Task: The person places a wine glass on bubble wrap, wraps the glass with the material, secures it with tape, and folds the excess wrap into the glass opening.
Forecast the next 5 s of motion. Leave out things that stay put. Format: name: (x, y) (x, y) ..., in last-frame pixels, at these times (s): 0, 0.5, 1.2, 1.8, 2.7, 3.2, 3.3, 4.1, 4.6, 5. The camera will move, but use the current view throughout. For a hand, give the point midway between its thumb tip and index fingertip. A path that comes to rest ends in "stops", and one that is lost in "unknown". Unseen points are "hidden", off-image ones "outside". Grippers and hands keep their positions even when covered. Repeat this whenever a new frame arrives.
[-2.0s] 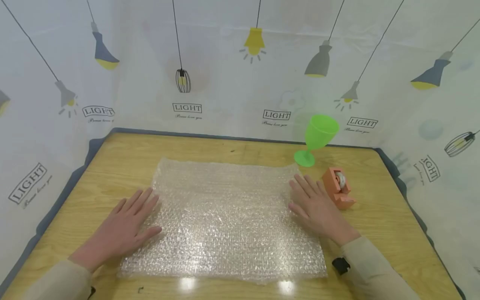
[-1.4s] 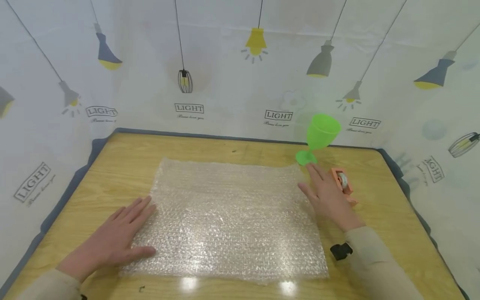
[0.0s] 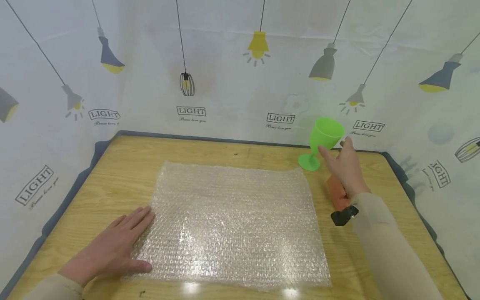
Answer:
green plastic wine glass: (322, 142) (321, 142) (321, 141) (321, 138) (307, 133) (300, 138) (300, 139) (303, 145) stops
right hand: (326, 141) (324, 139) (325, 133) (324, 132) (311, 129) (304, 133) (303, 135) (306, 141) stops

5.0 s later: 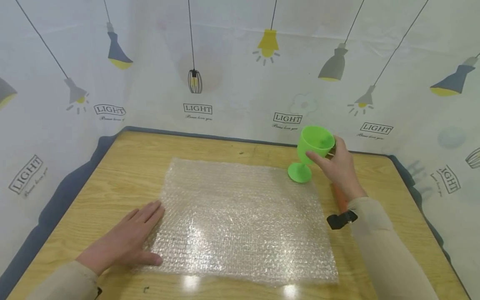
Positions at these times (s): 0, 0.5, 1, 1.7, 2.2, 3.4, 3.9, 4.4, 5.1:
green plastic wine glass: (312, 149) (311, 151) (309, 153) (306, 154) (305, 155) (302, 158) (299, 159) (296, 162) (293, 165)
clear bubble wrap sheet: (240, 218) (243, 216) hidden hidden (248, 213) hidden (251, 208) (252, 207) (253, 205)
right hand: (315, 144) (314, 146) (312, 148) (310, 149) (308, 150) (305, 152) (302, 154) (299, 156) (295, 160)

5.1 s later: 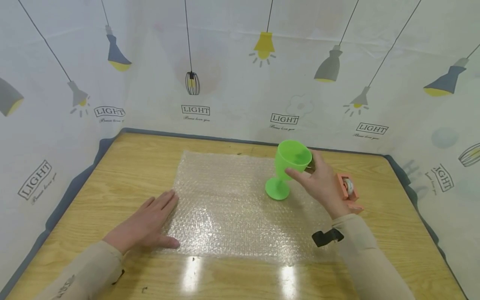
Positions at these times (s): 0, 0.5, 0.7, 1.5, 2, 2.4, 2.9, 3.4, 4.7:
green plastic wine glass: (289, 165) (285, 167) (283, 167) (277, 170) (273, 172) (271, 172) (271, 172) (265, 175) (250, 178)
right hand: (292, 160) (288, 162) (287, 162) (280, 164) (275, 167) (274, 167) (273, 166) (268, 168) (254, 172)

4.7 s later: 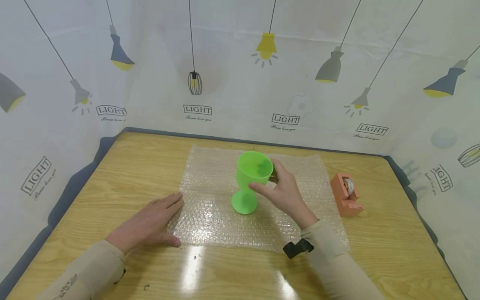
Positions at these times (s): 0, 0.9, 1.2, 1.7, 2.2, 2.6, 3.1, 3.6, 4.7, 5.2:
green plastic wine glass: (252, 178) (242, 180) (237, 181) (231, 183) (226, 185) (217, 187) (208, 191) (202, 192) (198, 195) (197, 196)
right hand: (255, 171) (244, 173) (240, 174) (234, 175) (228, 178) (220, 180) (212, 182) (206, 182) (206, 178) (204, 176)

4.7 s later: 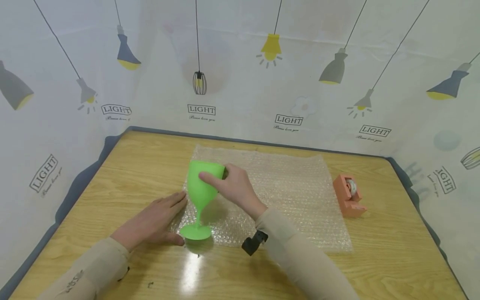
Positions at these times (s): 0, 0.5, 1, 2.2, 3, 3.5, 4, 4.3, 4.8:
left hand: (189, 216) (189, 217) (189, 216) (182, 210) (188, 188) (189, 185) (192, 183) (193, 181) (198, 181)
right hand: (211, 177) (208, 175) (206, 178) (204, 179) (205, 181) (206, 180) (212, 181) (216, 180) (221, 180)

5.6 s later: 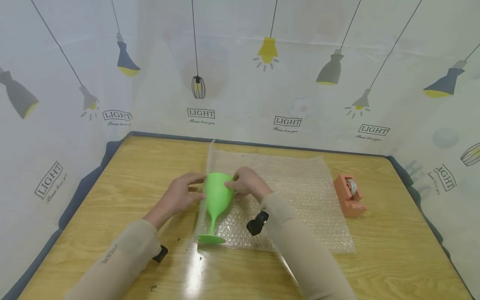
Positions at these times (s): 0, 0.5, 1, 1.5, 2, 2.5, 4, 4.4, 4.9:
green plastic wine glass: (217, 203) (222, 203) (225, 202) (227, 203) (229, 203) (233, 204) (237, 204) stops
left hand: (208, 184) (214, 183) (218, 183) (224, 183) (228, 183) (236, 184) (234, 187) stops
right hand: (231, 183) (236, 184) (239, 183) (239, 183) (237, 184) (240, 186) (248, 189) stops

